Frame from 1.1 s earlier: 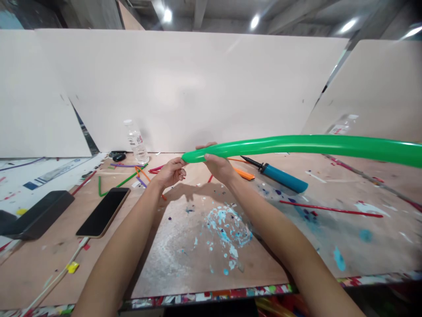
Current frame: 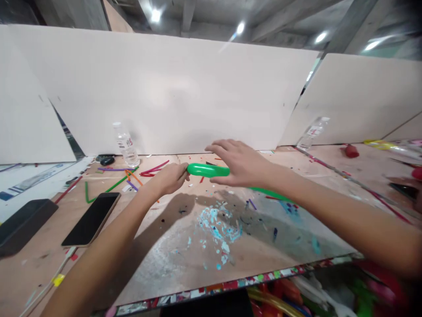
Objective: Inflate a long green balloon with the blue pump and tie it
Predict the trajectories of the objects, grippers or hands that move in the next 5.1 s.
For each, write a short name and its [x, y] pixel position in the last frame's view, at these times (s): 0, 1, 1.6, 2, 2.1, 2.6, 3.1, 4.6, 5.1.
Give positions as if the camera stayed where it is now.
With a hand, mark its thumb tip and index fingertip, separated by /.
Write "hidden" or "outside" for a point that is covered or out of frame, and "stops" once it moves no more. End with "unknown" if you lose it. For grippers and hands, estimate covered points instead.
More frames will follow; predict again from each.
long green balloon: [267, 192] [275, 291] [274, 269] [292, 233] [297, 234] [331, 187] [326, 201] [273, 174] [267, 174]
left hand: [187, 173]/[189, 178] [206, 180]/[213, 192] [208, 165]/[208, 174] [202, 156]/[201, 167] [203, 157]/[202, 167] [207, 168]/[209, 177] [201, 174]/[196, 181] [193, 211]/[200, 206] [194, 210]/[196, 207]
right hand: [213, 187]/[205, 167] [219, 203]/[211, 223] [209, 185]/[211, 190] [212, 176]/[215, 171] [214, 177]/[215, 168] [217, 179]/[215, 170] [211, 180]/[212, 175] [210, 195]/[211, 196] [206, 193]/[208, 193]

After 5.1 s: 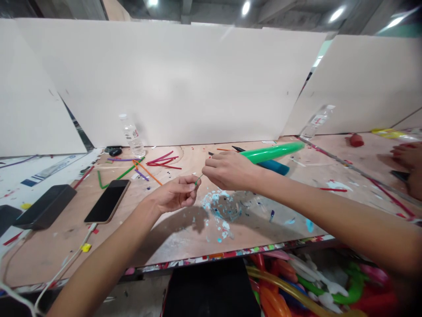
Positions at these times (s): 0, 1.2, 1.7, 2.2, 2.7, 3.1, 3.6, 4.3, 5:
long green balloon: [264, 155] [247, 182] [342, 204] [305, 185] [247, 141] [241, 137] [238, 141] [237, 145] [244, 153]
left hand: [198, 187]/[199, 186] [197, 154]/[202, 153] [197, 159]/[202, 161] [196, 170]/[198, 175] [198, 152]/[197, 150] [199, 155]/[202, 149] [196, 152]/[197, 144] [194, 146]/[198, 142] [193, 155]/[193, 145]
right hand: [209, 174]/[210, 175] [202, 161]/[201, 150] [201, 163]/[202, 163] [204, 170]/[205, 171] [204, 142]/[199, 143] [210, 138]/[206, 140] [204, 144]/[201, 145] [200, 148]/[198, 150] [198, 151]/[196, 153]

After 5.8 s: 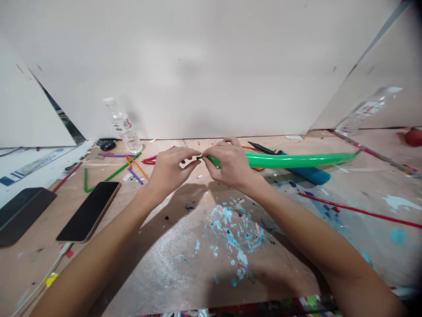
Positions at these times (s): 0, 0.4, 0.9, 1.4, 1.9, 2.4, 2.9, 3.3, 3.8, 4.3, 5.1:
long green balloon: [280, 161] [283, 162] [286, 166] [285, 163] [287, 164] [295, 168] [325, 185] [319, 163] [313, 184] [327, 192] [327, 147]
left hand: [200, 161]/[203, 155] [201, 164]/[202, 158] [197, 163]/[204, 161] [193, 162]/[196, 164] [191, 161]/[194, 164] [198, 162]/[199, 166] [203, 167]/[206, 170] [201, 164]/[203, 166] [203, 168]/[202, 169] [202, 170]/[200, 171] [205, 176]/[210, 170]
right hand: [205, 157]/[202, 158] [204, 158]/[202, 159] [206, 161]/[202, 164] [201, 163]/[202, 163] [205, 162]/[205, 160] [206, 163]/[203, 167] [212, 172]/[209, 165] [209, 169]/[207, 159] [211, 176]/[213, 160] [214, 180]/[215, 160] [218, 182]/[218, 166]

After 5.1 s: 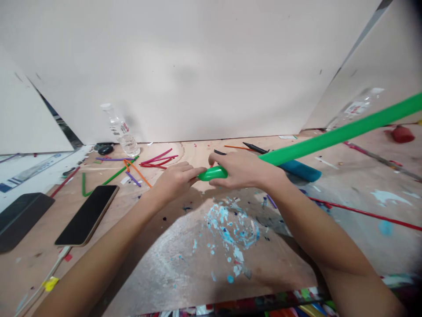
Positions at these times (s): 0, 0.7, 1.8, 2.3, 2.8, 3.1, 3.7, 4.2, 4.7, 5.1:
long green balloon: [310, 145] [305, 168] [258, 94] [245, 76] [274, 97] [260, 110] [272, 123] [270, 125] [205, 143] [191, 166]
left hand: [200, 176]/[205, 170] [202, 179]/[208, 170] [196, 174]/[195, 169] [202, 175]/[199, 174] [195, 165]/[193, 170] [202, 174]/[200, 174] [175, 156]/[167, 161] [166, 156]/[160, 159] unknown
right hand: [213, 182]/[213, 167] [214, 175]/[218, 170] [202, 160]/[205, 159] [206, 159]/[204, 155] [206, 155]/[207, 153] [208, 149]/[206, 153] [229, 132]/[233, 141] [226, 139]/[228, 146] [270, 131]/[266, 137] [291, 120]/[273, 128]

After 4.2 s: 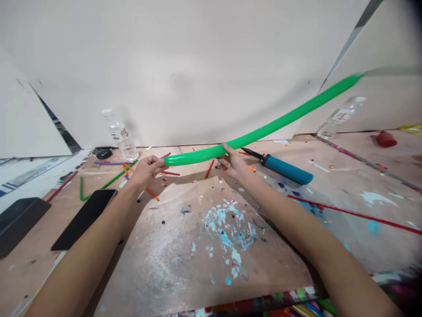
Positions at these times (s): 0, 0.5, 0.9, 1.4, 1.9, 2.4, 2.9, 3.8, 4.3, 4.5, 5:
long green balloon: [264, 131] [203, 148] [189, 169] [189, 178] [189, 175] [202, 156] [208, 160] [227, 137] [271, 122] [280, 119] [276, 138]
right hand: [223, 143]/[225, 151] [264, 136]/[261, 142] [283, 126]/[266, 134] [297, 101]/[278, 117] [310, 104]/[279, 112] [293, 103]/[275, 112] [288, 106]/[278, 124] [262, 117]/[240, 126] [238, 127]/[241, 145] [249, 120]/[250, 142] unknown

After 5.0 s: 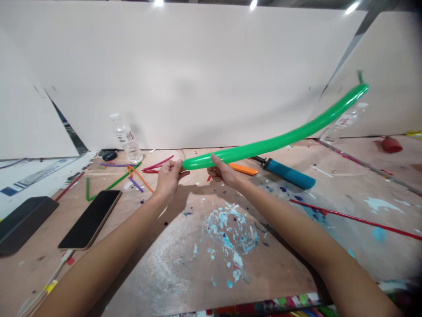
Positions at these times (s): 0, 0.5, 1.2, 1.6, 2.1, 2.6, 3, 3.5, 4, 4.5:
long green balloon: [277, 143] [283, 108] [287, 122] [288, 121] [279, 130] [269, 130] [266, 130] [258, 90] [214, 85] [203, 81]
left hand: [181, 159]/[178, 167] [185, 161]/[183, 169] [186, 167]/[183, 172] [188, 172]/[187, 175] [186, 165]/[189, 176] [186, 164]/[188, 174] [194, 168]/[192, 173] [203, 184]/[203, 187] [206, 185]/[205, 188] [206, 185]/[204, 188]

